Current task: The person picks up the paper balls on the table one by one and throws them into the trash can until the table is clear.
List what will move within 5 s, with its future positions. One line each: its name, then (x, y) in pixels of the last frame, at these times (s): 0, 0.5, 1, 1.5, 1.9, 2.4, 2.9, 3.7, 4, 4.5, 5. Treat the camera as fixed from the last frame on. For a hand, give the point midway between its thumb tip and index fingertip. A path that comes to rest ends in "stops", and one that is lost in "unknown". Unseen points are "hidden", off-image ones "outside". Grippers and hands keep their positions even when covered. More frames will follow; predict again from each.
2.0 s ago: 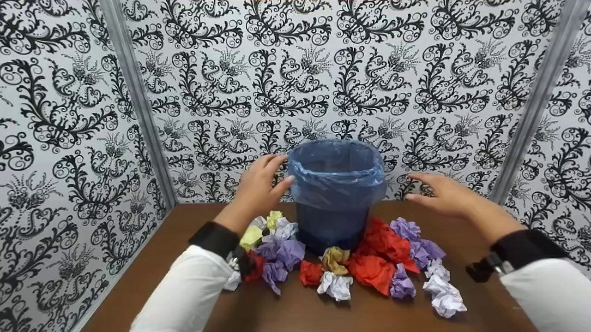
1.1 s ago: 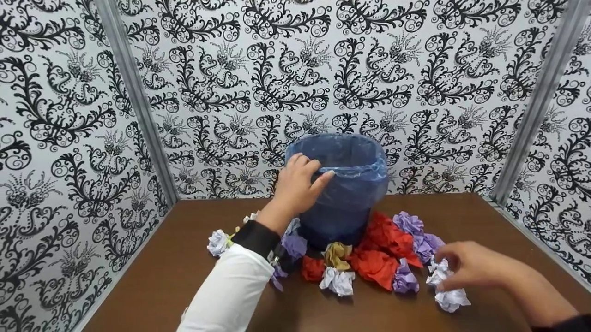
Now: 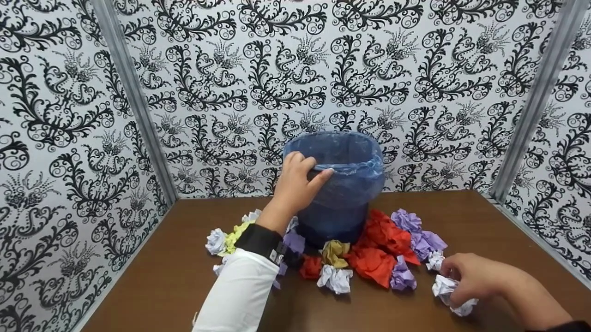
large white paper ball: (454, 296) (452, 286) (446, 267) (452, 221) (435, 144) (379, 124) (353, 140) hidden hidden hidden hidden
right hand: (453, 297) (452, 287) (446, 269) (447, 222) (434, 148) (378, 126) (353, 141) (346, 153) (361, 152) (403, 187) (430, 249)

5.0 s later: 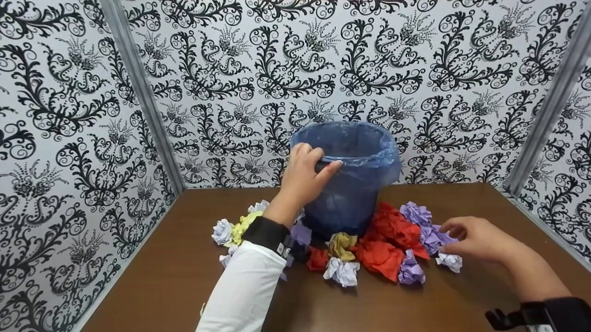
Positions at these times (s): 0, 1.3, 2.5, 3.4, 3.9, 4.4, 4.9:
small white paper ball: (450, 261) (449, 257) (454, 179) (365, 151) hidden hidden hidden
right hand: (441, 244) (447, 261) (455, 182) (379, 131) (379, 140) (423, 173) (426, 224)

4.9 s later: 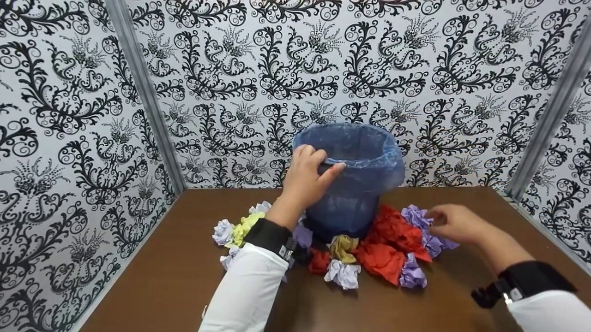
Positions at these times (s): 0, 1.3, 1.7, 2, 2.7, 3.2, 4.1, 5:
purple paper ball: (438, 243) (433, 244) (434, 243) (434, 243) (437, 239) (450, 221) (445, 147) (368, 130)
right hand: (427, 228) (431, 246) (432, 246) (431, 244) (436, 240) (449, 221) (445, 146) (368, 131)

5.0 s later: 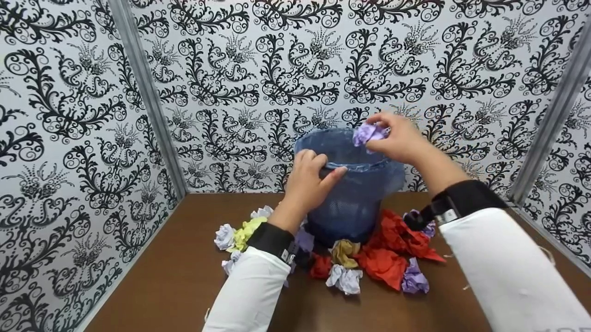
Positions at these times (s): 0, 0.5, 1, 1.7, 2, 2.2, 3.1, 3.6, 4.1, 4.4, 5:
purple paper ball: (369, 135) (354, 145) (351, 148) hidden hidden hidden hidden hidden hidden hidden hidden
ruffled purple paper ball: (421, 223) (421, 223) (421, 223) (421, 223) (421, 223) (421, 223) (421, 223) (419, 222) (425, 223) (435, 213) (439, 159)
right hand: (369, 136) (353, 147) (351, 152) (384, 130) (416, 139) (422, 154) (418, 217) (423, 228) (432, 226) (440, 214) (441, 159)

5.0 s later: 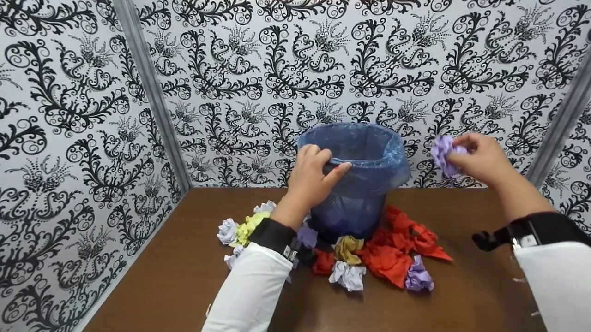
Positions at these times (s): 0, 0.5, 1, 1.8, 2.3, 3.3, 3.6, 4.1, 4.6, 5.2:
ruffled purple paper ball: (447, 155) (390, 123) (361, 130) (347, 144) hidden hidden hidden hidden hidden hidden
right hand: (449, 155) (392, 121) (364, 130) (356, 144) (360, 139) (428, 211) (430, 222) (422, 239) (422, 244) (423, 248)

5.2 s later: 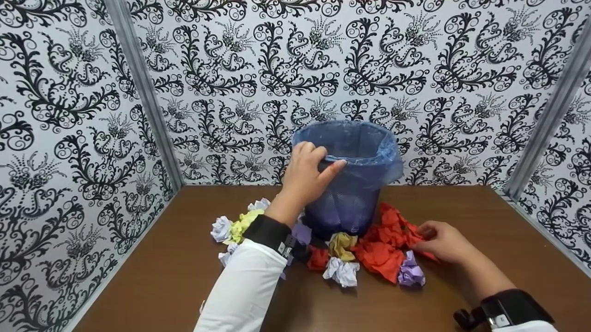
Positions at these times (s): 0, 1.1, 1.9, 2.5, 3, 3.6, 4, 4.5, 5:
red paper ball: (417, 240) (420, 246) (421, 218) (418, 148) (376, 115) (352, 126) (352, 133) hidden hidden
right hand: (415, 243) (416, 249) (423, 218) (420, 148) (381, 117) (359, 133) (358, 137) (372, 129) (411, 130)

